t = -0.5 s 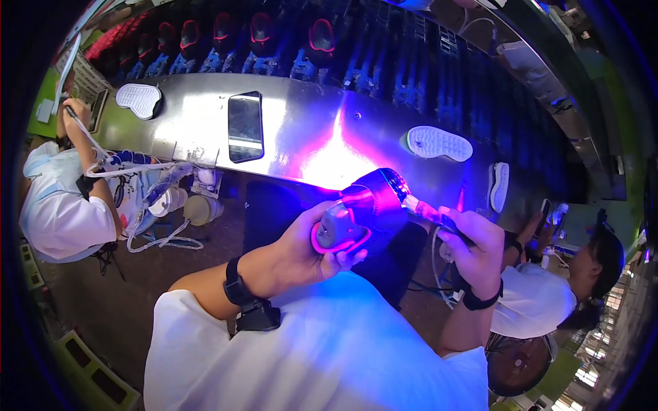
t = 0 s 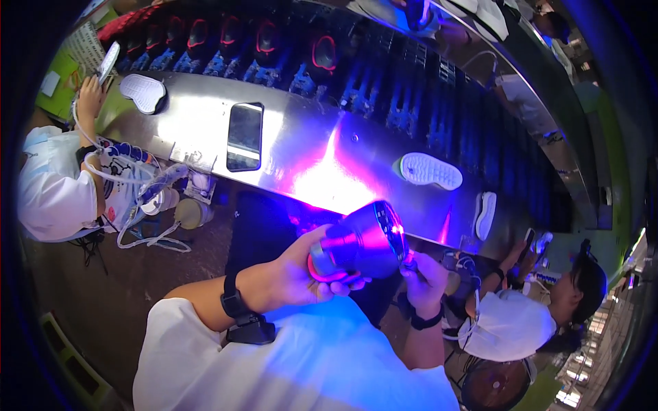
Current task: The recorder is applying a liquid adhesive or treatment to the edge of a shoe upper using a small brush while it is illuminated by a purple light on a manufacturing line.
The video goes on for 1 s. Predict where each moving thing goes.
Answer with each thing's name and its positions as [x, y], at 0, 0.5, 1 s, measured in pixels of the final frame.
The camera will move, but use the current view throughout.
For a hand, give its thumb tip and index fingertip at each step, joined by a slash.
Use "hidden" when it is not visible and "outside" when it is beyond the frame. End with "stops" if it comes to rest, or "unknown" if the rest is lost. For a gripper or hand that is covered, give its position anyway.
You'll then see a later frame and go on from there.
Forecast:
black shoe upper with red trim: [359, 244] [359, 104] [334, 71]
black-handled adhesive brush: [407, 261] [419, 231] [415, 222]
left hand: [331, 222]/[367, 259] [379, 92]/[364, 84] [359, 56]/[344, 46]
right hand: [396, 271]/[404, 251] [412, 246]/[421, 225] [407, 239]/[419, 222]

